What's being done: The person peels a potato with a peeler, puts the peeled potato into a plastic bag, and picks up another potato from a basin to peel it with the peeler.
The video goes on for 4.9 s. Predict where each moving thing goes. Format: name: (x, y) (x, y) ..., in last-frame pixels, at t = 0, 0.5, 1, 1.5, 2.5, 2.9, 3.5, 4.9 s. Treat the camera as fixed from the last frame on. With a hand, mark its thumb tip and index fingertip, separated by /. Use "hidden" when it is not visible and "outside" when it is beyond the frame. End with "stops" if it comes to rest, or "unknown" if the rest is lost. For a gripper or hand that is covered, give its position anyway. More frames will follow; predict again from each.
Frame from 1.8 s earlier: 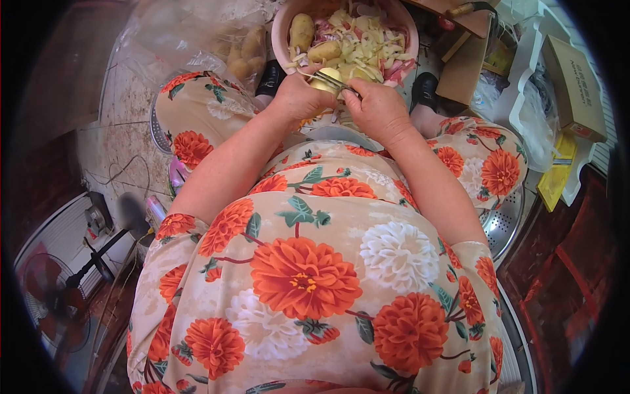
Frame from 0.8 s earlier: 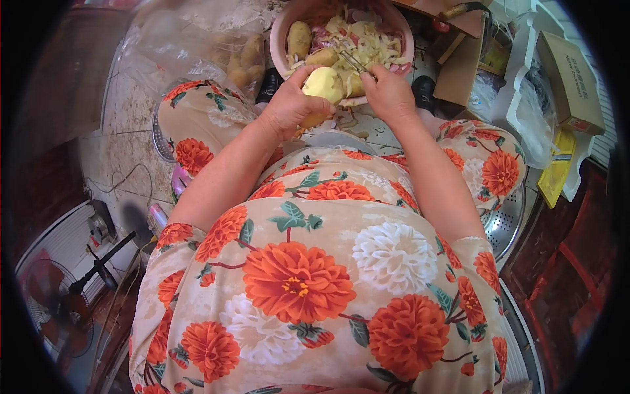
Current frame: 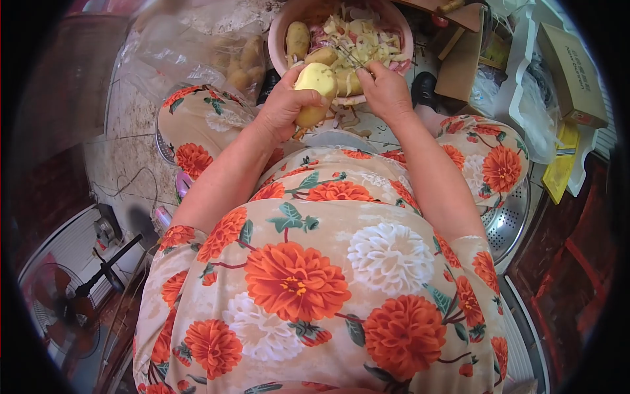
metal vegetable peeler: (355, 62) (346, 76) (332, 82) (342, 71) (363, 68) (345, 66) (367, 60) (327, 89)
left hand: (324, 101)/(322, 71) (336, 107)/(329, 77) (329, 92)/(323, 65) (327, 103)/(322, 69) (327, 116)/(328, 77) (323, 107)/(317, 75) (325, 110)/(327, 74) (330, 107)/(318, 72)
right hand: (360, 73)/(365, 73) (354, 88)/(360, 92) (344, 94)/(348, 89) (350, 82)/(352, 80) (367, 75)/(372, 78) (350, 78)/(354, 75) (367, 69)/(370, 70) (338, 99)/(341, 94)

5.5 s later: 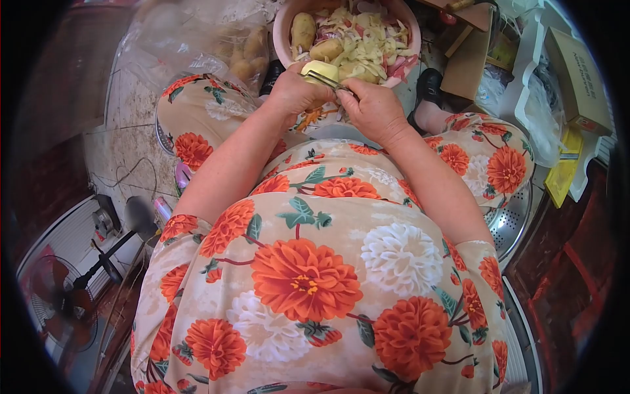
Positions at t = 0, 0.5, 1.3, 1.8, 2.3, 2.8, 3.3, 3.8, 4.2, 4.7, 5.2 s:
metal vegetable peeler: (331, 83) (342, 76) (341, 72) (356, 58) (367, 54) (368, 60) (369, 67) (371, 63) (344, 72) (335, 78) (332, 80)
left hand: (340, 97)/(329, 70) (339, 97)/(325, 63) (334, 81)/(329, 54) (324, 73)/(326, 53) (331, 90)/(330, 72) (336, 97)/(335, 71) (338, 103)/(326, 68) (334, 93)/(329, 67) (332, 88)/(328, 70) (331, 84)/(336, 72) (334, 90)/(328, 66)
right hand: (342, 92)/(346, 93) (350, 85)/(354, 83) (353, 84)/(354, 80) (361, 71)/(364, 69) (370, 66)/(376, 68) (371, 73)/(377, 74) (368, 78)/(375, 79) (372, 76)/(378, 76) (349, 83)/(354, 79) (343, 91)/(345, 86) (342, 92)/(345, 87)

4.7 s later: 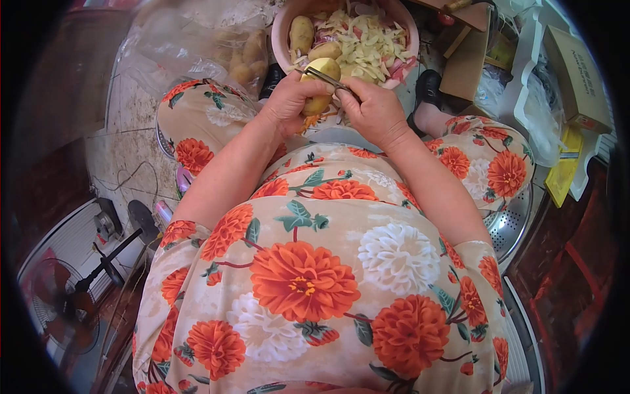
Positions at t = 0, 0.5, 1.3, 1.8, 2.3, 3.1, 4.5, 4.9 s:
metal vegetable peeler: (333, 82) (330, 84) (369, 60) (332, 83) (360, 63) (373, 54) (359, 72) (339, 71)
left hand: (329, 88)/(333, 75) (332, 93)/(325, 70) (328, 97)/(335, 77) (330, 88)/(326, 60) (327, 100)/(328, 76) (327, 105)/(323, 66) (328, 96)/(327, 62) (325, 83)/(319, 55)
right hand: (341, 95)/(342, 90) (339, 96)/(342, 91) (370, 69)/(376, 69) (342, 97)/(343, 89) (366, 74)/(371, 72) (375, 66)/(379, 66) (360, 81)/(363, 80) (353, 81)/(356, 78)

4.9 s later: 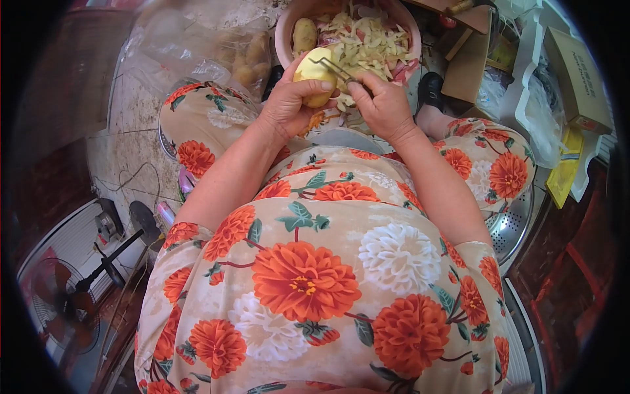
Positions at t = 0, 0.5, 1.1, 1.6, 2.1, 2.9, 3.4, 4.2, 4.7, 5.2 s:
large partly peeled potato: (316, 78) (319, 86) (321, 87) (322, 91) (319, 85) (319, 85) (323, 88) (322, 67) (310, 70) (323, 91)
metal vegetable peeler: (342, 73) (368, 53) (366, 52) (353, 68) (346, 75) (360, 66) (357, 66) (355, 57) (349, 62) (379, 62)
left hand: (328, 85)/(321, 57) (324, 94)/(325, 62) (319, 85)/(328, 64) (332, 103)/(333, 74) (329, 105)/(321, 68) (323, 106)/(328, 62) (320, 90)/(333, 65) (313, 68)/(321, 54) (307, 60)/(320, 54) (333, 109)/(337, 67)
right hand: (355, 83)/(358, 80) (373, 63)/(377, 63) (374, 64)/(379, 64) (362, 80)/(366, 78) (355, 89)/(359, 85) (367, 80)/(372, 81) (362, 79)/(365, 78) (363, 71)/(353, 76) (349, 79)/(349, 85) (378, 71)/(386, 76)

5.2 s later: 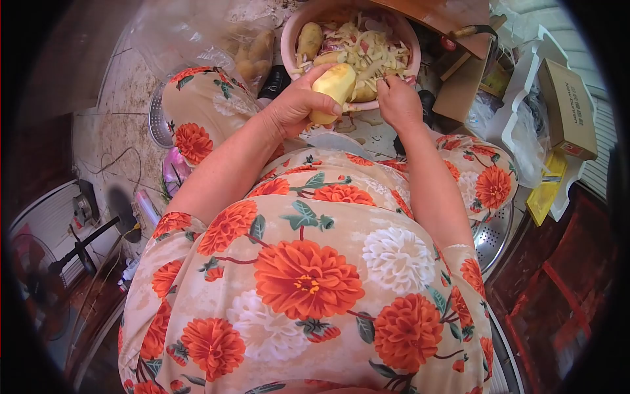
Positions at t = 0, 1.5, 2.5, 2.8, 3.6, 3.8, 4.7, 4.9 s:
metal vegetable peeler: (382, 74) (376, 89) (348, 87) (381, 84) (361, 74) (350, 81) (356, 84) (375, 71)
left hand: (340, 110)/(346, 72) (344, 116)/(333, 75) (340, 91)/(339, 74) (341, 106)/(342, 83) (339, 96)/(334, 72) (340, 99)/(334, 73) (340, 109)/(338, 82) (337, 100)/(336, 78)
right hand: (380, 82)/(386, 88) (376, 95)/(385, 101) (354, 98)/(362, 101) (379, 92)/(386, 100) (364, 88)/(371, 95) (356, 94)/(364, 98) (361, 96)/(368, 101) (377, 82)/(381, 88)

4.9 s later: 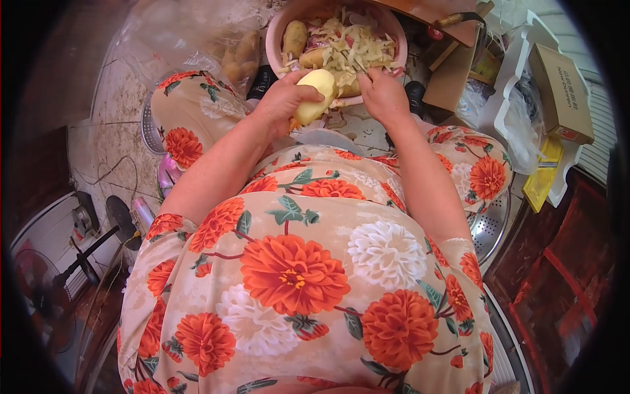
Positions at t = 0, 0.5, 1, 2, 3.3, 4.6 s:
metal vegetable peeler: (360, 65) (353, 68) (360, 75) (346, 69) (336, 74) (350, 73)
left hand: (322, 97)/(321, 75) (320, 90)/(322, 69) (325, 94)/(324, 69) (316, 68)/(325, 70) (325, 103)/(328, 80) (324, 97)/(329, 79)
right hand: (362, 76)/(367, 81) (359, 80)/(364, 85) (362, 83)/(369, 91) (336, 77)/(337, 87) (344, 88)/(353, 89) (356, 85)/(361, 87)

